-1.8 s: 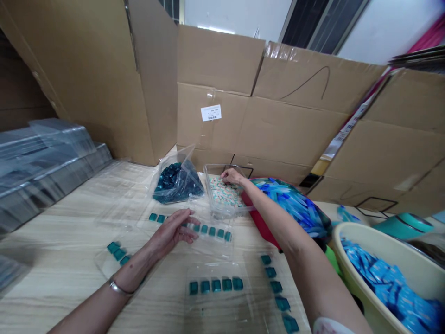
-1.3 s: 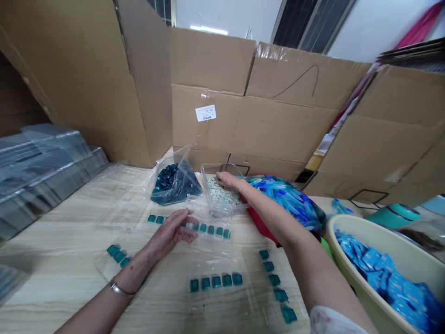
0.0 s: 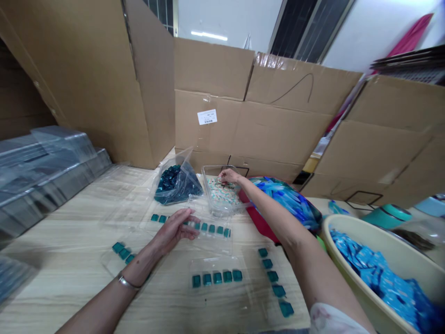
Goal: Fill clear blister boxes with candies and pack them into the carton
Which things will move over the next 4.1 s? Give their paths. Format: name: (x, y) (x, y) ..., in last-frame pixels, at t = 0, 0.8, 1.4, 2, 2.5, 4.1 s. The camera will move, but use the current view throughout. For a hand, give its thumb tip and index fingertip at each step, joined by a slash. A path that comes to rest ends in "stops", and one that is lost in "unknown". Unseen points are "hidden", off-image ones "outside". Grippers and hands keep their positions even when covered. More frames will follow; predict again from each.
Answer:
right hand: (220, 182)/(220, 181) (223, 183)/(222, 180) (221, 184)/(220, 182) (222, 187)/(218, 184) (219, 183)/(220, 182) (218, 190)/(221, 190)

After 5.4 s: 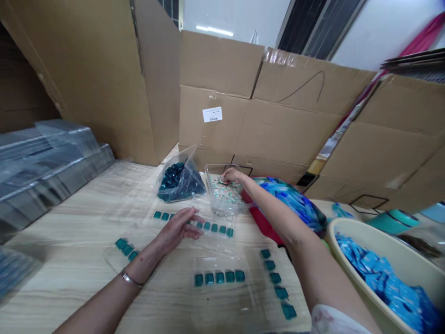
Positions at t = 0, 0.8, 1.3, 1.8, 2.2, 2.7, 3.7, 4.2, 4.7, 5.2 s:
clear blister tray: (213, 227) (214, 229) (221, 228) (213, 265) (205, 294) (203, 314) (205, 313) (198, 306) (196, 301) (196, 291)
bunch of small striped candies: hidden (224, 175) (224, 186) (209, 230) (182, 292) (180, 312) (179, 323) (173, 315) (167, 314) (167, 308)
left hand: (194, 210)/(198, 211) (194, 210)/(198, 211) (199, 217)/(202, 219) (187, 250)/(192, 248) (172, 270)/(182, 264) (169, 290)/(189, 281) (172, 291)/(186, 292) (165, 294)/(182, 287) (160, 289)/(177, 280) (160, 284)/(178, 276)
right hand: (218, 182)/(222, 180) (224, 177)/(224, 174) (223, 187)/(226, 182) (214, 231)/(213, 220) (184, 293)/(187, 269) (185, 308)/(178, 313) (180, 323)/(172, 322) (178, 302)/(174, 308) (175, 307)/(172, 303) (177, 295)/(174, 287)

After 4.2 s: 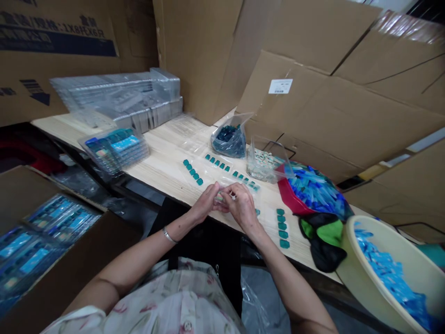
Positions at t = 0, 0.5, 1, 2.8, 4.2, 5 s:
clear blister tray: (235, 199) (235, 196) (235, 193) (231, 208) (218, 211) (228, 209)
bunch of small striped candies: (220, 197) (218, 194) (220, 190) (213, 202) (203, 207) (212, 213)
left hand: (220, 184)/(226, 190) (219, 180)/(224, 185) (218, 179)/(225, 184) (220, 196)/(220, 194) (211, 201)/(211, 197) (210, 203)/(216, 202)
right hand: (224, 192)/(221, 194) (224, 192)/(220, 192) (228, 185)/(225, 184) (313, 174)/(314, 172) (368, 242)/(370, 248) (251, 210)/(251, 207)

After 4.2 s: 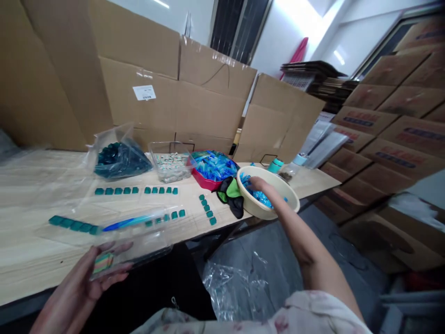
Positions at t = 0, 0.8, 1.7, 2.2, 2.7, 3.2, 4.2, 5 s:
clear blister tray: (132, 249) (132, 242) outside outside outside outside (11, 305) (9, 305)
bunch of small striped candies: (103, 264) (117, 262) outside outside outside outside outside outside
blue pen-shaped stick: (127, 223) (126, 222) outside outside outside outside (5, 285) outside
light blue patterned packet: hidden (155, 226) outside outside outside outside (43, 290) (36, 291)
clear lid with five teal squares: (75, 225) (75, 225) (75, 225) (75, 225) (75, 225) (81, 247) (20, 274) (13, 285)
left hand: (108, 249)/(116, 241) (102, 255)/(117, 245) outside outside outside outside outside outside
right hand: (249, 183)/(251, 186) (161, 223)/(162, 219) (89, 275)/(80, 271) (95, 265)/(84, 257) (116, 269)/(90, 275) (92, 280)/(90, 257) (44, 250)/(49, 244) (55, 249)/(65, 238)

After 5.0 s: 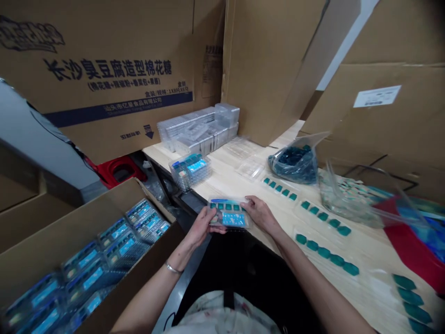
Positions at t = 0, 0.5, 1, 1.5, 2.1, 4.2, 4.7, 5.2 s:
clear blister tray: (228, 217) (217, 194) (208, 191) stops
bunch of small striped candies: (216, 219) (210, 199) stops
blue pen-shaped stick: (221, 201) (209, 185) (204, 186) stops
light blue patterned packet: (234, 220) (224, 193) (219, 193) stops
clear lid with five teal squares: (228, 208) (216, 187) (208, 187) stops
clear blister tray: (249, 168) (249, 168) (256, 167) (271, 193) (394, 238) (376, 227) stops
left hand: (216, 210)/(218, 212) (208, 193)/(204, 202) (205, 206)/(201, 218) (228, 173)/(239, 178) (342, 208)/(339, 209) (331, 207)/(327, 208) stops
right hand: (243, 203)/(244, 199) (226, 177)/(225, 176) (252, 176)/(247, 177) (285, 219)/(273, 215) (433, 210)/(420, 209) (333, 178)/(328, 179) (333, 180)/(327, 179) (332, 182)/(324, 178)

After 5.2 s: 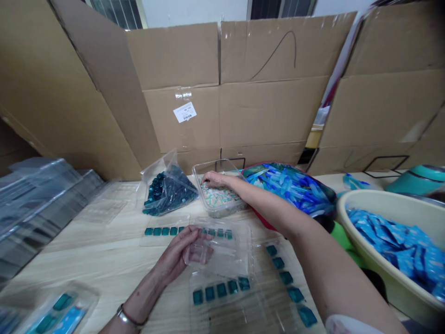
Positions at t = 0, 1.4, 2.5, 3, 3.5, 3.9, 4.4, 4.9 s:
bunch of small striped candies: hidden (209, 179) (197, 249) (199, 255) stops
left hand: (198, 232)/(201, 232) (194, 231)/(197, 232) (193, 235)/(198, 235) (194, 242)/(196, 241) (192, 238)/(198, 237) stops
right hand: (207, 187)/(202, 185) (213, 181)/(207, 175) (195, 254)/(197, 247) (202, 255)/(196, 260) (197, 254)/(195, 258) (205, 252)/(205, 253) stops

